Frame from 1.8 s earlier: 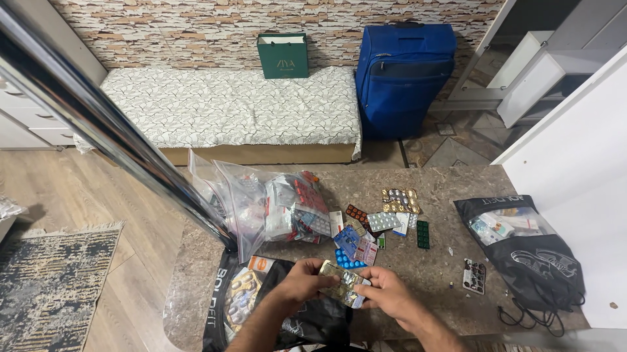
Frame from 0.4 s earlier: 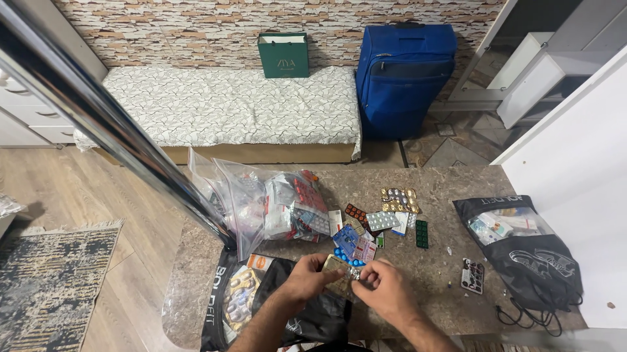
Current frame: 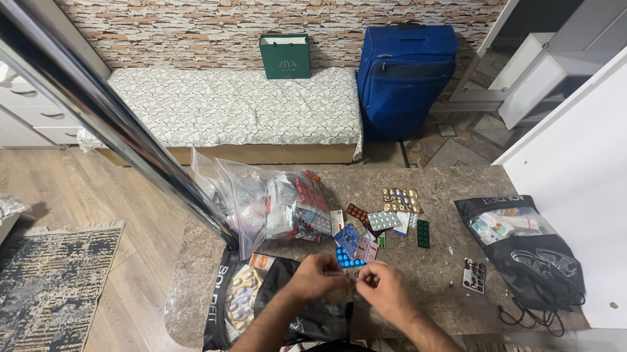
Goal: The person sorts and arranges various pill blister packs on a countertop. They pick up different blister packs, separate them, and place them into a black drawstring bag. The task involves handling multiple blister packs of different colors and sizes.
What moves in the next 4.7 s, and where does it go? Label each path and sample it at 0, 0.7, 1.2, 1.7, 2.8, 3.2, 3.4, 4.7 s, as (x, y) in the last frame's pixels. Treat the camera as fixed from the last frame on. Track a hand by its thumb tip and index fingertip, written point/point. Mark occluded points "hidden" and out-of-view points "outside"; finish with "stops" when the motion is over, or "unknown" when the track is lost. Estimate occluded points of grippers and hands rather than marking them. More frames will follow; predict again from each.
gold foil blister pack: (342, 288) (343, 297) (344, 302) (343, 296) (345, 291) (345, 293) (344, 294) (347, 300)
left hand: (347, 281)/(341, 273) (348, 275)/(348, 275) (348, 274)/(346, 283) (340, 267)/(341, 276) (350, 263)/(347, 263) (352, 272)/(348, 262) (350, 274)/(348, 262) (354, 277)/(353, 273)
right hand: (359, 283)/(361, 281) (358, 281)/(356, 269) (354, 289)/(353, 279) (357, 278)/(355, 273) (359, 279)/(358, 261) (359, 279)/(360, 269) (360, 280)/(358, 268) (364, 289)/(360, 285)

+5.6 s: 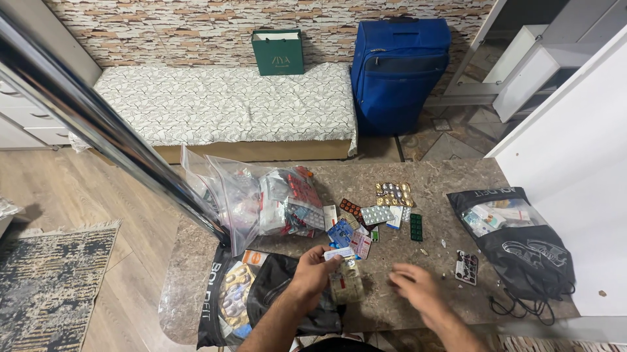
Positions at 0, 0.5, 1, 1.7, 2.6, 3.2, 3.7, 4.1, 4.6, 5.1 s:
gold foil blister pack: (345, 279) (350, 270) (347, 269) (349, 283) (351, 269) (344, 296) (339, 279) (345, 268) (345, 276) (338, 253)
left hand: (340, 256)/(342, 254) (349, 277)/(350, 271) (343, 277)/(341, 276) (334, 292)/(331, 285) (336, 285)/(333, 281) (335, 294)/(332, 294) (327, 276)/(330, 274) (328, 281)/(330, 272) (330, 267)/(334, 263) (334, 263)/(331, 255)
right hand: (393, 276)/(394, 267) (359, 270)/(354, 269) (357, 272)/(354, 276) (355, 281)/(353, 275) (357, 279)/(354, 267) (348, 289)/(347, 293) (349, 280)/(342, 275) (351, 272)/(348, 265) (354, 285)/(342, 273) (354, 275)/(344, 262)

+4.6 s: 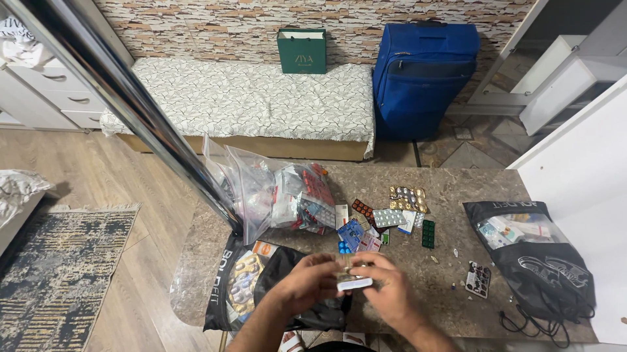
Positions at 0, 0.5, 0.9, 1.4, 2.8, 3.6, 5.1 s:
gold foil blister pack: (353, 275) (347, 251) (354, 244) (359, 244) (350, 299) hidden hidden
green blister pack with silver back: (428, 234) (428, 234) (428, 234) (428, 234) (428, 234) (428, 234) (415, 236)
left hand: (338, 265)/(342, 261) (342, 261)/(340, 252) (348, 257)/(346, 261) (352, 255)/(348, 260) (318, 294)/(315, 285) (301, 267)/(302, 273) (353, 268)/(337, 266)
right hand: (361, 284)/(350, 271) (361, 274)/(353, 261) (365, 266)/(359, 254) (367, 263)/(363, 253) (351, 298)/(347, 291) (313, 281)/(304, 274) (417, 245)/(418, 235)

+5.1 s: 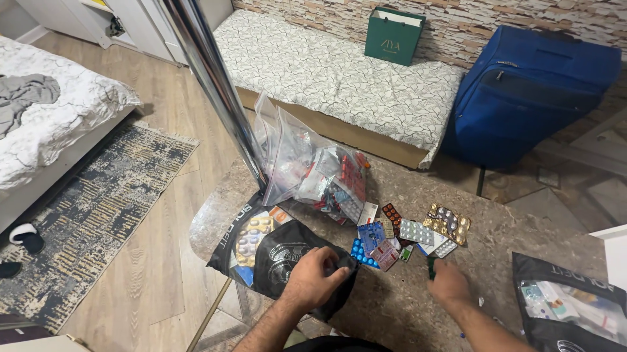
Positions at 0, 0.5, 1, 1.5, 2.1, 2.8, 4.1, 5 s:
green blister pack with silver back: (431, 268) (418, 271) (406, 289) (346, 258) (334, 218) (313, 220) (330, 213) (336, 208)
left hand: (345, 272)/(332, 263) (341, 273)/(329, 266) (334, 272)/(323, 266) (345, 258)/(343, 264) (342, 229)/(353, 220) (323, 214)/(329, 223) (338, 224)/(345, 224) (337, 216)/(345, 213)
right hand: (431, 278)/(437, 268) (415, 284)/(429, 266) (410, 291)/(416, 284) (360, 275)/(365, 267) (361, 234)/(368, 221) (356, 246)/(352, 235) (354, 242)/(348, 238) (361, 234)/(380, 212)

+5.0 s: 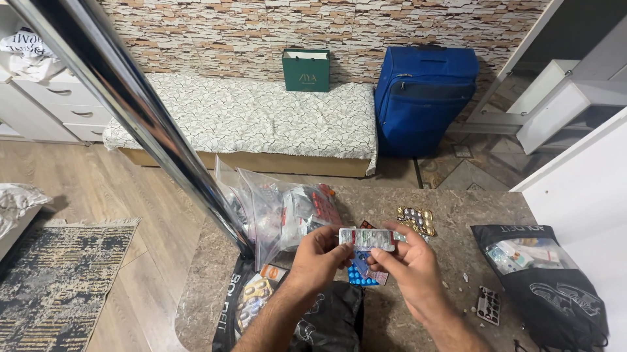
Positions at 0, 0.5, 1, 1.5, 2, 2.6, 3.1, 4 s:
green blister pack with silver back: (366, 240) (364, 241) (361, 242) (365, 243) (372, 256) (373, 256) (375, 259) (382, 265)
left hand: (350, 244)/(354, 238) (354, 247)/(348, 232) (347, 246)/(338, 230) (351, 250)/(347, 249) (366, 266)/(358, 259) (364, 253)/(362, 257) (356, 258)/(351, 257) (353, 266)/(354, 268)
right hand: (376, 253)/(383, 226) (374, 255)/(375, 228) (383, 255)/(377, 227) (388, 249)/(380, 248) (380, 256)/(376, 246) (377, 262)/(370, 250) (376, 263)/(371, 251) (375, 267)/(373, 254)

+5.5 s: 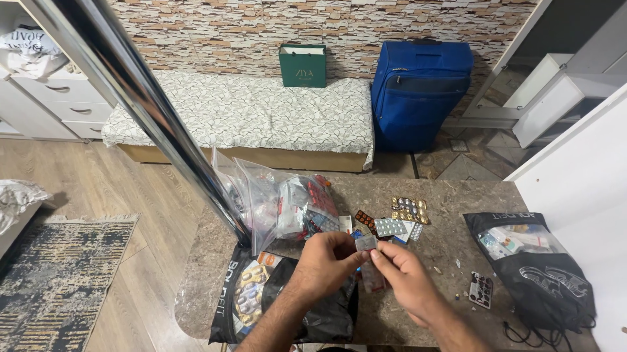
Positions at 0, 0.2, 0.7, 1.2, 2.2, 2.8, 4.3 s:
green blister pack with silver back: (369, 262) (366, 256) (382, 243) (379, 249) hidden hidden hidden
black drawstring bag: (281, 300) (281, 300) (281, 300) (281, 300) (285, 293) (292, 291) (293, 298)
left hand: (364, 256)/(355, 257) (360, 249)/(355, 245) (366, 254)/(359, 270) (371, 290)/(357, 291) (338, 309)/(335, 298) (343, 284)/(333, 294) (358, 265)/(342, 261)
right hand: (373, 255)/(362, 255) (367, 268)/(361, 251) (391, 246)/(388, 241) (383, 255)/(374, 246) (353, 308)/(339, 301) (363, 284)/(358, 279) (374, 260)/(368, 251)

